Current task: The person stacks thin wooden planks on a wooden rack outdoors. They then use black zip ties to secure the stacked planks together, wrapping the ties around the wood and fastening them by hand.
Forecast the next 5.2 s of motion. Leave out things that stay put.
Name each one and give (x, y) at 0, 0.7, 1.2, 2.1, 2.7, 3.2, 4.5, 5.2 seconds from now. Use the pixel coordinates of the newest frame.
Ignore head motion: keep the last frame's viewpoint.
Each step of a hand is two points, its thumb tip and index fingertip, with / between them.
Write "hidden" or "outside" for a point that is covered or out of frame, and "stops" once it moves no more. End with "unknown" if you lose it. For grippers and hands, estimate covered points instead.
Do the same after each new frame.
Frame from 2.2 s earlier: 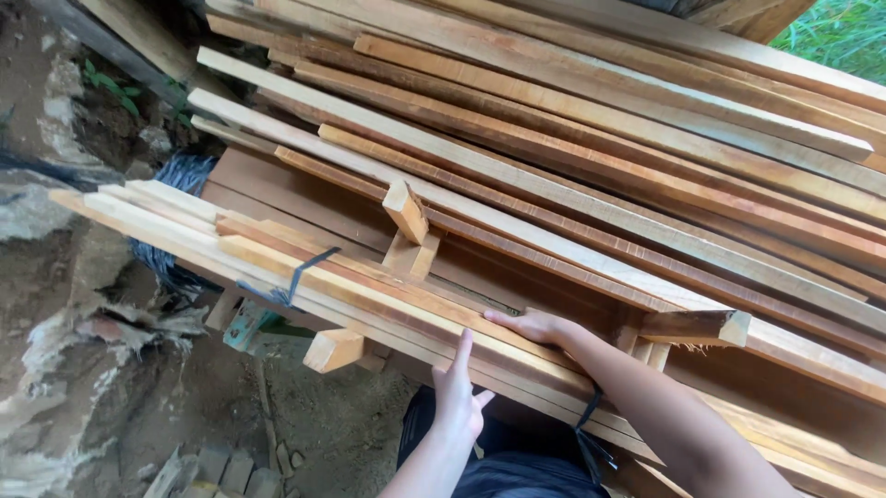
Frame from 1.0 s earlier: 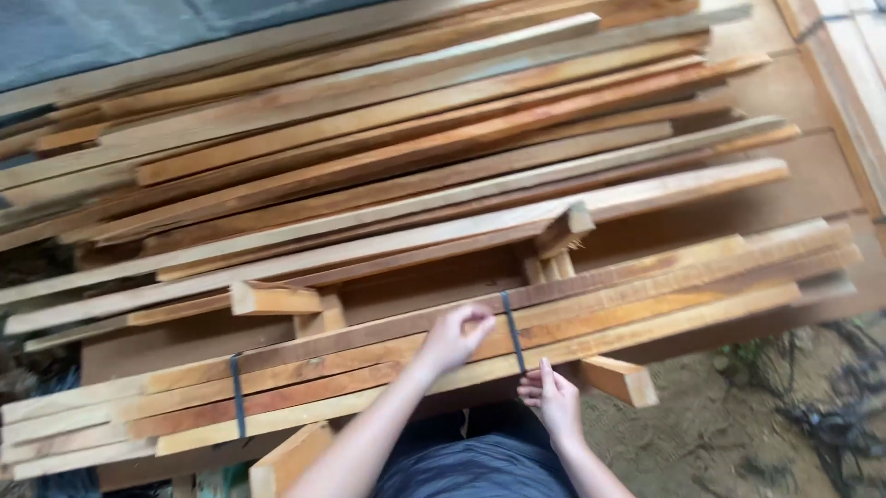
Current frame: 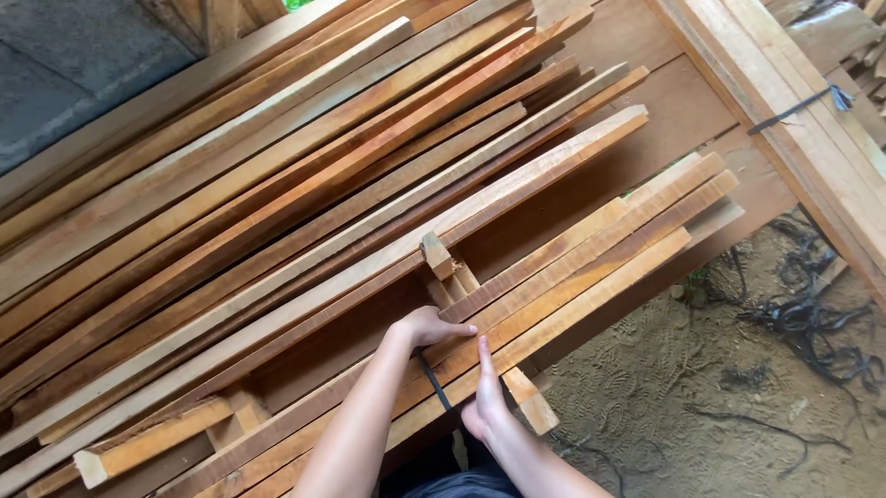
bundle of thin wooden planks bound with black ties: (367, 408) (341, 413) (335, 431) (312, 456) (279, 467) outside (309, 451) (350, 423)
left hand: (475, 332)/(437, 328) (392, 427)/(377, 388) (390, 436)/(381, 399) outside outside outside outside (329, 404)/(291, 394)
right hand: (484, 339)/(465, 354) (343, 385)/(351, 348) (291, 398)/(340, 377) (306, 392)/(319, 378) outside outside/(159, 495) (333, 361)/(367, 360) (330, 398)/(381, 367)

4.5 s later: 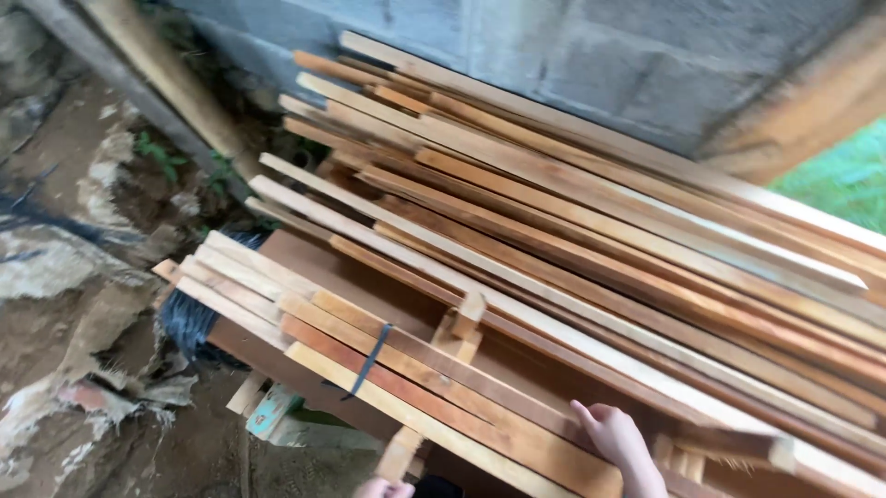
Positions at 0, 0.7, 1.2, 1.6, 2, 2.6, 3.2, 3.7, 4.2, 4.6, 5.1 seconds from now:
bundle of thin wooden planks bound with black ties: (519, 440) (524, 448) (530, 445) (516, 462) (518, 457) (499, 463) (506, 460) (512, 470) (510, 475) (515, 476) (498, 455)
left hand: (408, 490)/(397, 495) (558, 429)/(516, 386) (510, 449)/(512, 396) (485, 464)/(511, 412) (517, 480)/(506, 420) outside outside outside/(560, 446) (522, 479)/(548, 448) outside/(544, 458) (277, 342)/(277, 382)
right hand: (577, 406)/(587, 430) (571, 429)/(590, 446) (558, 469)/(603, 444) outside/(595, 456) outside/(597, 463) outside outside (573, 464)/(592, 463) (541, 446)/(531, 447) (529, 450)/(528, 438) (332, 336)/(344, 347)

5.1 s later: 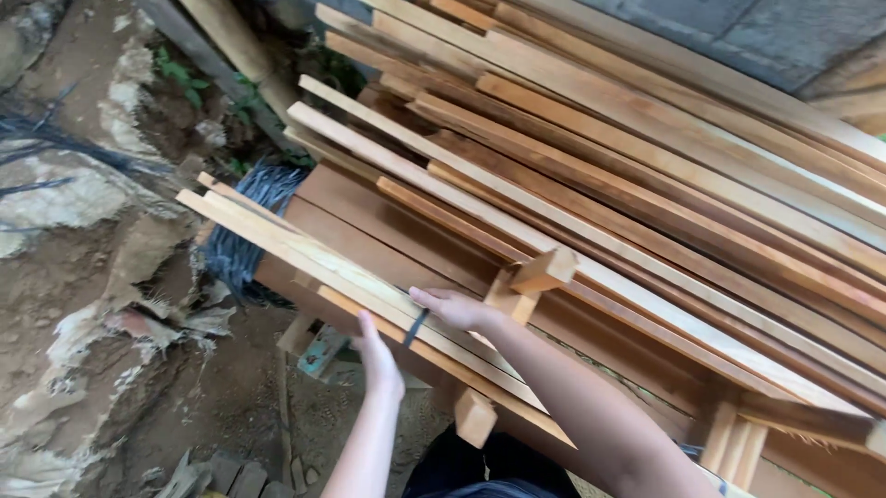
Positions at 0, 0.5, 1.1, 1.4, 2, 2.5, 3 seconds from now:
bundle of thin wooden planks bound with black ties: (568, 408) (549, 412) (571, 413) (571, 413) (575, 424) (581, 394) (571, 391)
left hand: (362, 297)/(355, 333) (367, 311)/(389, 306) (393, 368)/(411, 368) (519, 452)/(518, 452) (580, 430)/(589, 434) (597, 395)/(580, 413) (567, 397)/(556, 403)
right hand: (412, 290)/(417, 299) (402, 289)/(407, 304) (503, 313)/(501, 329) (587, 384)/(591, 403) (584, 390)/(579, 403) (604, 361)/(618, 383) (595, 366)/(620, 378)

